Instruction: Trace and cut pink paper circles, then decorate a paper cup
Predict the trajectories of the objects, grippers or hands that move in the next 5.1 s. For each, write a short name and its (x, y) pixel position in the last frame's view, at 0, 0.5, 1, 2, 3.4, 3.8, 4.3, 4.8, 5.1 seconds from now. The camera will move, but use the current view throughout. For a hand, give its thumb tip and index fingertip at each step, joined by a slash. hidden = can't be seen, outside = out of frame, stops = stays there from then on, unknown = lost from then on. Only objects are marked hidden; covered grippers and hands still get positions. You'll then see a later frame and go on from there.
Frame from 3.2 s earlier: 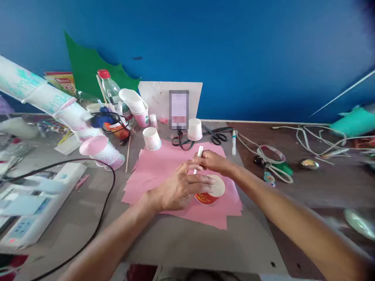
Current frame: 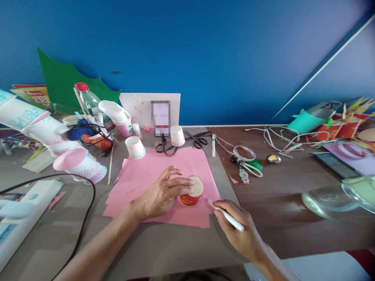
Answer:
red paper cup: (191, 191) (191, 192) (190, 193) (190, 193) (221, 173) (216, 171) (191, 176) (201, 181) (203, 184)
white marker with pink tip: (225, 214) (209, 235) (189, 230) (196, 240) (242, 165) (235, 162) (204, 166) (214, 171) (215, 174)
pink paper sheet with traced circles: (164, 191) (164, 191) (164, 191) (164, 191) (165, 191) (175, 194) (179, 197) stops
left hand: (174, 189)/(194, 191) (177, 188)/(194, 192) (176, 188)/(194, 193) (177, 190)/(194, 193) (184, 207)/(186, 173) (181, 198)/(183, 170) (168, 179)/(174, 162) stops
right hand: (217, 209)/(212, 208) (205, 233)/(195, 228) (183, 222)/(176, 221) (194, 234)/(185, 230) (226, 175)/(235, 157) (220, 172)/(227, 155) (191, 178)/(196, 161) (203, 184)/(206, 166) (204, 188)/(205, 169)

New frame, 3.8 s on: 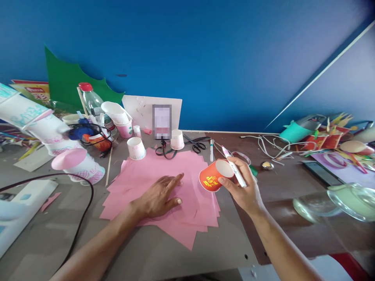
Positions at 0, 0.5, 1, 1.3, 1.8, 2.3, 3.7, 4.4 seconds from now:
red paper cup: (216, 175) (192, 180) (201, 185) (202, 188) (202, 189) (205, 190) (207, 189) (209, 189)
white marker with pink tip: (234, 167) (205, 170) (214, 175) (215, 178) (216, 180) (219, 181) (219, 179) (233, 173)
left hand: (181, 201)/(184, 173) (168, 182)/(174, 165) (167, 180)/(172, 164) (167, 179)/(173, 166) (167, 180)/(173, 166) (168, 180)/(174, 166) (182, 178)/(186, 171) (209, 194)/(216, 186)
right hand: (220, 176)/(227, 160) (192, 182)/(197, 165) (203, 187)/(206, 170) (204, 191)/(205, 173) (205, 193)/(206, 175) (208, 194)/(209, 176) (205, 196)/(209, 175) (225, 180)/(223, 168)

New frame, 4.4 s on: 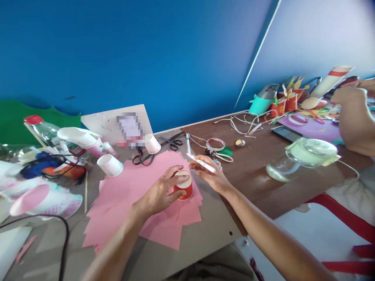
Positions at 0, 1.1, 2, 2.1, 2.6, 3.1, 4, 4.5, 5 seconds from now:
white marker with pink tip: (201, 162) (193, 178) (198, 170) (201, 166) (206, 158) (193, 172) stops
right hand: (195, 171)/(193, 161) (193, 182)/(183, 176) (196, 174)/(189, 168) (197, 168)/(193, 165) (204, 160)/(196, 157) (189, 174)/(184, 172) (190, 178)/(185, 171) stops

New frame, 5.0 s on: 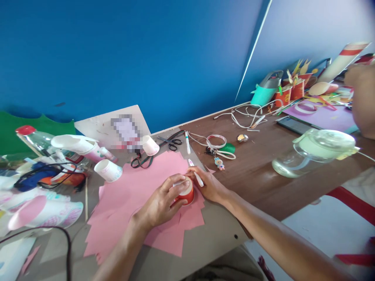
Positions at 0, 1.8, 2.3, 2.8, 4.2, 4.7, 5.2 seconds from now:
red paper cup: (185, 190) (172, 200) (171, 202) (171, 201) stops
white marker with pink tip: (196, 173) hidden hidden (167, 165) (193, 231) (194, 233) (221, 206)
left hand: (184, 198)/(190, 185) (170, 203)/(176, 168) (170, 205)/(176, 168) (173, 202)/(173, 169) (171, 205)/(178, 170) (172, 207)/(178, 169) (173, 203)/(178, 170)

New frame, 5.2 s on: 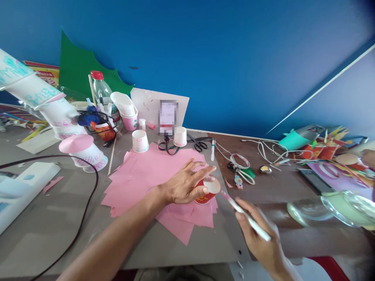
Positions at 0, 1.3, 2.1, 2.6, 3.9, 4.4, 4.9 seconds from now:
red paper cup: (207, 190) (204, 164) (196, 170) (189, 176) (183, 176) stops
white marker with pink tip: (246, 216) (222, 158) (212, 165) (204, 169) (196, 171) (196, 169) (204, 167)
left hand: (210, 193)/(219, 168) (182, 144)/(183, 133) (168, 161)/(167, 152) (165, 159)/(166, 152) (167, 161)/(169, 155) (180, 184)/(191, 176) (182, 184)/(190, 176)
right hand: (239, 212)/(234, 202) (206, 168)/(214, 150) (200, 174)/(206, 157) (191, 180)/(196, 162) (183, 182)/(189, 163) (183, 182)/(189, 162) (200, 173)/(197, 160)

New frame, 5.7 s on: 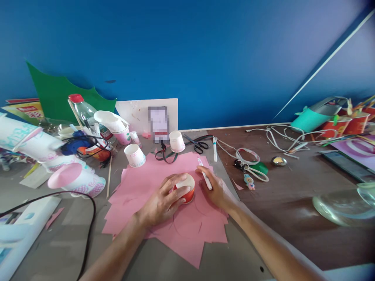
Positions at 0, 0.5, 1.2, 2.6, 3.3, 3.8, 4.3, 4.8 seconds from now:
right hand: (203, 181)/(196, 168) (202, 181)/(196, 169) (202, 180)/(196, 168) (202, 181)/(196, 169) (209, 170)/(202, 169) (202, 174)/(199, 176) (199, 175)/(196, 176) (198, 175)/(195, 178)

